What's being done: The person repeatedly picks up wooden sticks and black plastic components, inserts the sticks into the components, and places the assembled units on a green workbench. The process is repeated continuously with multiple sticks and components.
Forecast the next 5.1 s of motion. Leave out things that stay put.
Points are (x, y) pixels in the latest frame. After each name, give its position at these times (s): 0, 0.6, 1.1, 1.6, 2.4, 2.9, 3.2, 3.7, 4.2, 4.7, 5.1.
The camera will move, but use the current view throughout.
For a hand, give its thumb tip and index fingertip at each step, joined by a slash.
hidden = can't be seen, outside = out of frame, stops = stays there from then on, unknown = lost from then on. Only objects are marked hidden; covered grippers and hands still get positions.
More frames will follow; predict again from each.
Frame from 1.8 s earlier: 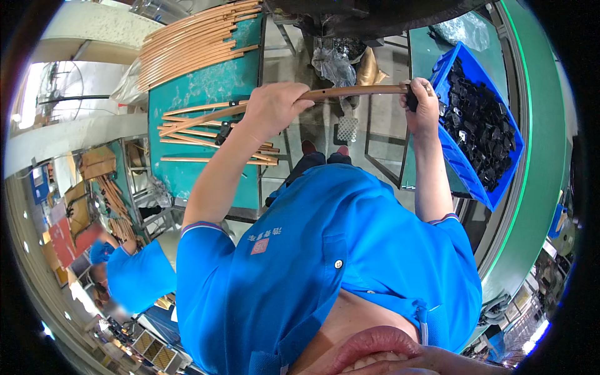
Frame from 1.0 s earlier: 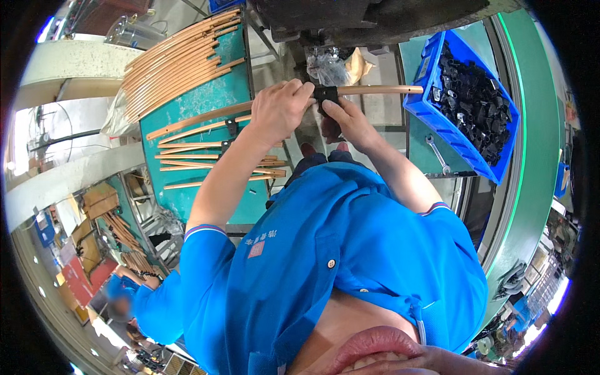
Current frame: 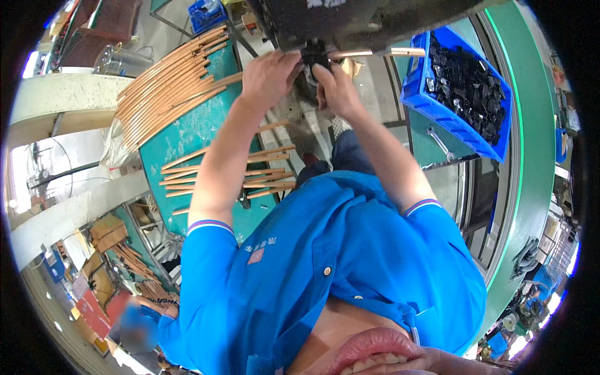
curved wooden stick: (281, 64) (278, 71) (247, 110) (218, 134) stops
black plastic component: (316, 61) (318, 68) (273, 109) (233, 135) stops
curved wooden stick: (184, 110) (184, 110) (184, 110) (184, 110) (191, 125) (249, 117) (300, 119) (330, 105) (298, 113) (291, 107) (287, 117)
black plastic component: hidden hidden hidden hidden hidden hidden hidden (430, 82) (421, 80) (411, 74) (410, 73)
left hand: (295, 68)/(299, 53) (274, 81)/(269, 71) (244, 112)/(243, 106) (207, 128)/(208, 123) (217, 116)/(218, 109) (262, 124)/(252, 118) (305, 128)/(303, 117) (338, 112)/(339, 99) (331, 111)/(326, 98) (306, 113)/(297, 103) (306, 118)/(301, 110)
right hand: (316, 67)/(319, 82) (361, 89)/(361, 97) (359, 79)/(360, 78) (358, 62)/(357, 58) (339, 45)/(337, 44) (301, 57)/(301, 61) (441, 58)/(439, 56) (426, 80)/(434, 75) (427, 72)/(414, 73) (415, 67)/(406, 64) (416, 68)/(405, 62)

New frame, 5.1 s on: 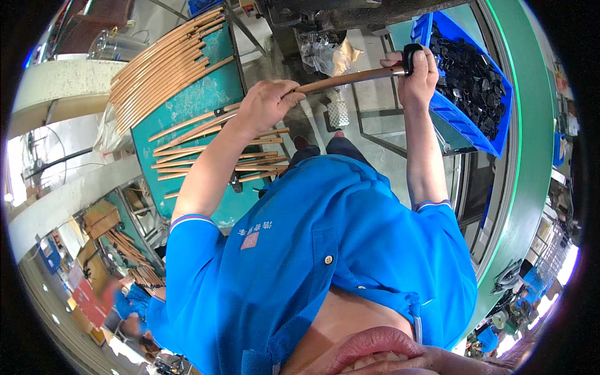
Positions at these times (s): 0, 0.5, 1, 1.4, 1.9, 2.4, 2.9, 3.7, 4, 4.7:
curved wooden stick: (281, 95) (306, 93) (375, 114) (381, 103) (328, 86) (298, 84) (276, 50) (274, 51) (272, 54) (213, 152)
black plastic component: (412, 58) (440, 51) (506, 91) (444, 92) (382, 78) (335, 80) (311, 45) (316, 48) (316, 50) (225, 153)
left hand: (302, 98)/(297, 90) (334, 92)/(316, 91) (388, 119)/(361, 118) (406, 102)/(383, 106) (359, 90)/(351, 78) (323, 83)/(318, 73) (290, 53)/(294, 35) (299, 54)/(297, 41) (290, 58)/(282, 52) (212, 156)/(214, 150)
right hand: (418, 52)/(406, 46) (456, 44)/(437, 39) (528, 87)/(518, 88) (488, 81)/(457, 87) (386, 74)/(380, 83) (338, 83)/(337, 94) (309, 53)/(316, 70) (319, 68)/(324, 82) (341, 86)/(346, 90) (337, 35)/(342, 30)

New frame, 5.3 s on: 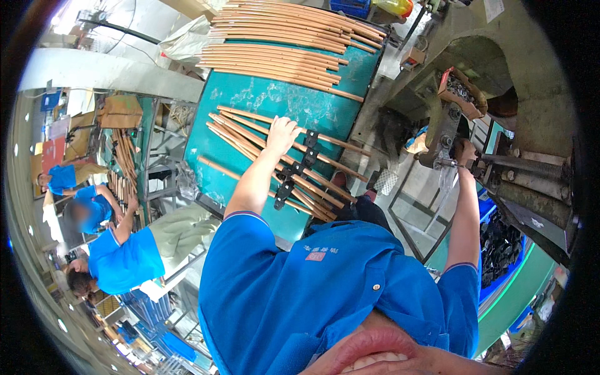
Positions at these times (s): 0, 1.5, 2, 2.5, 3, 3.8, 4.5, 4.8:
curved wooden stick: (286, 80) (323, 126) (373, 157) (374, 166) (380, 170) (430, 200) (441, 191) (434, 204)
black plastic component: hidden hidden (504, 222) (454, 225) (448, 221) (479, 241) (493, 231) (491, 232)
left hand: (299, 131)/(296, 124) (343, 145)/(344, 143) (379, 166)/(377, 162) (384, 182)/(369, 167) (383, 178)/(366, 162) (443, 217)/(435, 203) (426, 190)/(414, 178) (432, 214)/(428, 204)
right hand: (458, 146)/(462, 145) (481, 217)/(485, 213) (508, 222)/(507, 217) (466, 219)/(460, 217) (459, 219)/(456, 216) (492, 242)/(488, 242) (504, 227)/(498, 228) (505, 230)/(501, 228)

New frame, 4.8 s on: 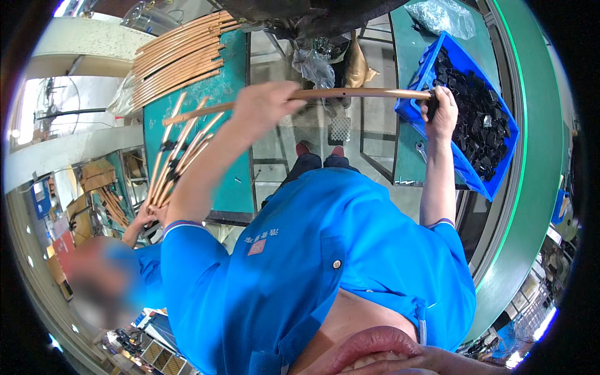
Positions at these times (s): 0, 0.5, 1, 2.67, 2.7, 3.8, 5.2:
curved wooden stick: (298, 95) (310, 93) (283, 83) (270, 51) (268, 51) (207, 134) (207, 134)
black plastic component: (431, 103) (376, 92) (321, 86) (303, 57) (302, 57) (218, 136) (218, 136)
curved wooden stick: hidden hidden (167, 87) (167, 87) (167, 87) (173, 90) (304, 99)
left hand: (301, 104)/(288, 96) (329, 104)/(328, 91) (308, 91)/(307, 76) (276, 58)/(269, 53) (275, 58)/(269, 54) (211, 80)/(211, 79) (313, 111)/(315, 101)
right hand: (439, 87)/(435, 90) (376, 78)/(369, 78) (318, 92)/(316, 102) (336, 94)/(338, 99) (337, 95)/(339, 100) (352, 49)/(354, 47) (424, 115)/(434, 109)

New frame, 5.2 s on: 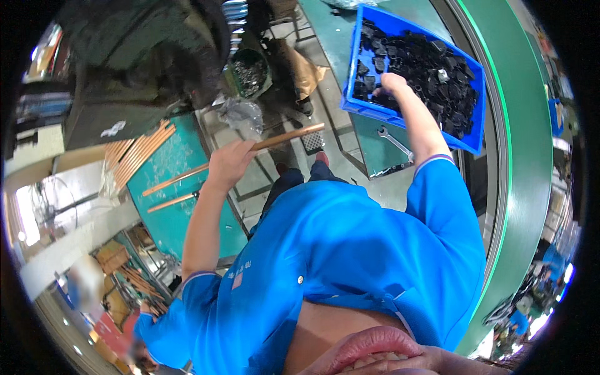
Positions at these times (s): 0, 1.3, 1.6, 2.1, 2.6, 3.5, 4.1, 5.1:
curved wooden stick: (232, 156) (188, 168) (199, 160) (195, 155) (183, 130) (184, 126) (186, 180) (185, 182)
black plastic component: (382, 92) (318, 101) (309, 100) (226, 140) (209, 116) (211, 117) (194, 180) (194, 184)
curved wooden stick: hidden hidden hidden hidden hidden hidden (142, 165) (141, 153)
left hand: (254, 154)/(252, 145) (221, 152)/(209, 148) (226, 151)/(218, 141) (223, 144)/(210, 143) (207, 119)/(197, 113) (199, 122)/(195, 116) (187, 179)/(188, 177) (118, 154)/(118, 154)
right hand: (376, 96)/(384, 85) (321, 83)/(316, 84) (315, 88)/(304, 89) (234, 138)/(243, 148) (215, 112)/(228, 121) (256, 73)/(263, 68) (245, 66)/(245, 67) (395, 71)/(396, 67)

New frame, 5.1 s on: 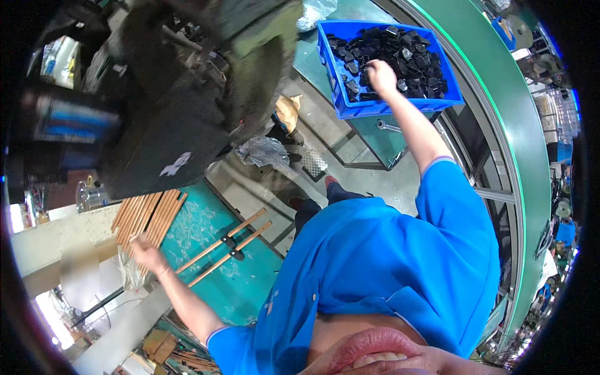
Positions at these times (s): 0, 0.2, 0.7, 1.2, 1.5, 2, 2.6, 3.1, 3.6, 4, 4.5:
curved wooden stick: (161, 230) (164, 282) (227, 230) (232, 212) (225, 220) (225, 217) (241, 186) (256, 185) (252, 187) (220, 170) (220, 167)
black plastic component: hidden hidden (360, 69) (322, 132) (318, 131) (308, 152) (327, 118) (336, 97) (279, 165) (243, 151) (244, 150)
left hand: (140, 235)/(140, 235) (98, 302)/(100, 292) (152, 314)/(159, 302) (164, 303)/(167, 292) (162, 299)/(168, 291) (156, 277)/(162, 271) (265, 181)/(251, 182) (272, 180)/(262, 177) (271, 180)/(261, 175) (229, 167)/(222, 158) (233, 163)/(228, 155)
right hand: (369, 68)/(368, 64) (361, 76)/(357, 75) (360, 61)/(352, 62) (311, 116)/(310, 120) (307, 113)/(306, 117) (295, 138)/(299, 143) (316, 105)/(323, 108) (338, 84)/(322, 86) (281, 170)/(288, 179) (243, 159)/(253, 163) (269, 165)/(270, 168)

